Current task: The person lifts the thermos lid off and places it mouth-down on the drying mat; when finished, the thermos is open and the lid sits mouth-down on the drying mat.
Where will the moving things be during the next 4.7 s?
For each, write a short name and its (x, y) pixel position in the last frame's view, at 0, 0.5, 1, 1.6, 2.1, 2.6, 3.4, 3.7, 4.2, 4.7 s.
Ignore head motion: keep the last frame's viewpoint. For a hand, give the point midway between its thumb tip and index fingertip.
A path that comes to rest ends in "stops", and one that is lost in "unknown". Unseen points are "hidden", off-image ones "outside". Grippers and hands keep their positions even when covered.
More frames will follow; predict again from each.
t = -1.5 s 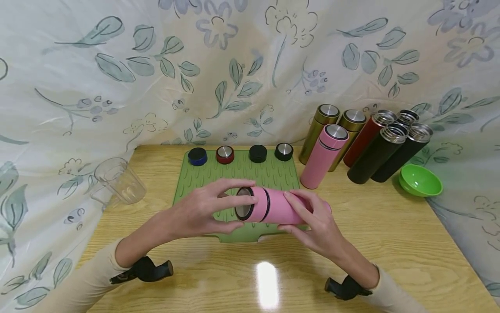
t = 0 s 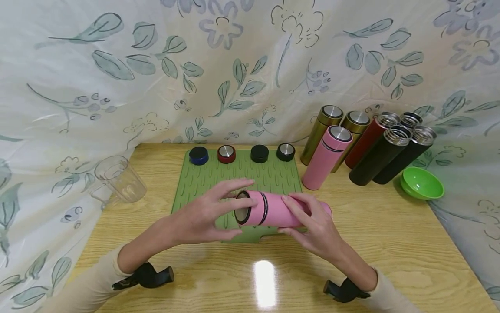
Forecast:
pink thermos body: (295, 211) (294, 212) (294, 211) (294, 211) (293, 212) (293, 211) (294, 213) (295, 213) (294, 211) (319, 196)
pink thermos lid: (250, 208) (249, 208) (249, 209) (248, 209) (246, 208) (246, 209) (247, 213) (249, 213) (241, 210) (196, 183)
left hand: (250, 218) (248, 217) (248, 217) (249, 216) (247, 216) (246, 214) (250, 215) (251, 216) (244, 212) (204, 183)
right hand: (282, 217) (281, 217) (281, 217) (281, 217) (280, 216) (281, 216) (281, 219) (281, 219) (286, 216) (323, 201)

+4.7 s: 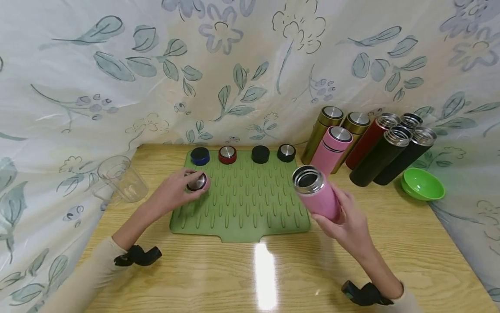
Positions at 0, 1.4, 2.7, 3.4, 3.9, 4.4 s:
pink thermos body: (320, 196) (421, 179) (418, 175) stops
pink thermos body: (327, 159) (327, 159) (327, 159) (323, 161) (296, 195) (283, 219)
pink thermos lid: (339, 138) (339, 138) (339, 138) (337, 138) (272, 182) (253, 209)
left hand: (206, 183) (204, 174) (204, 166) (217, 178) (242, 196) (248, 218)
right hand: (323, 200) (436, 176) (422, 172) (324, 161) (293, 199) (277, 220)

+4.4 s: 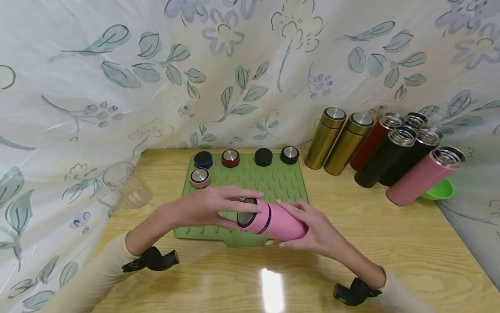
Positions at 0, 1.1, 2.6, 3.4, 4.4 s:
pink thermos body: (285, 224) (293, 219) (294, 219) (297, 224) (301, 217)
left hand: (250, 223) (251, 217) (256, 217) (252, 234) (256, 217)

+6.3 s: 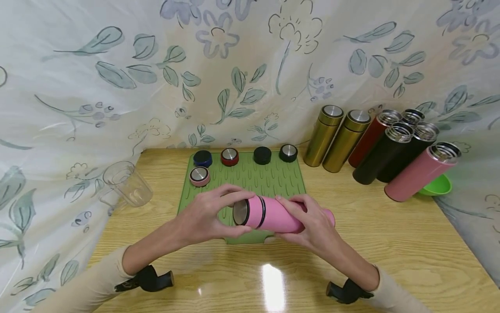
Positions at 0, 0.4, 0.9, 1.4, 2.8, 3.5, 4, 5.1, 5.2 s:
pink thermos body: (296, 217) (296, 212) (305, 193) (355, 176) (386, 172) (390, 171) stops
pink thermos lid: (248, 211) (243, 209) (234, 187) (229, 174) (231, 173) (231, 173) (231, 173) hidden hidden
left hand: (253, 213) (247, 208) (240, 186) (234, 175) (236, 174) (235, 176) (234, 174) (262, 162) (262, 164)
right hand: (278, 218) (285, 214) (307, 197) (358, 173) (393, 166) (396, 165) (400, 166) (354, 136) (354, 135)

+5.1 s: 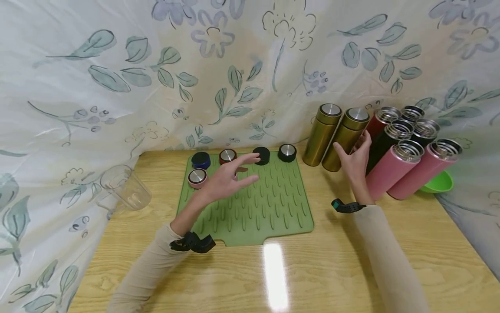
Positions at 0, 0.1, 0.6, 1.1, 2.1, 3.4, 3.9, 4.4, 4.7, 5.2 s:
gold thermos body: (342, 145) (342, 145) (338, 168) (312, 215) (311, 225) (305, 224) (307, 226) stops
gold thermos lid: (356, 118) (356, 118) (341, 143) (272, 208) (267, 220) (261, 215) (262, 218) stops
left hand: (260, 166) (260, 168) (259, 181) (271, 217) (270, 222) (263, 212) (263, 224) (263, 218) (266, 225) (267, 223)
right hand: (353, 135) (353, 134) (341, 159) (298, 214) (293, 225) (285, 221) (288, 224) (288, 225) (291, 226) (292, 224)

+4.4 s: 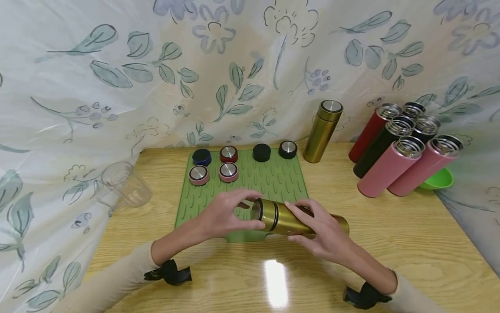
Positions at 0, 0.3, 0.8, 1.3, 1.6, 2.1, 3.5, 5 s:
gold thermos body: (309, 222) (312, 222) (311, 221) (309, 220) (307, 219) (307, 220) (307, 219) (304, 204)
gold thermos lid: (265, 215) (268, 216) (268, 215) (269, 210) (268, 209) (266, 211) (266, 210) (259, 187)
left hand: (265, 214) (268, 221) (269, 219) (268, 218) (267, 215) (269, 218) (267, 218) (262, 185)
right hand: (290, 221) (293, 222) (294, 220) (294, 219) (293, 219) (292, 219) (291, 219) (308, 208)

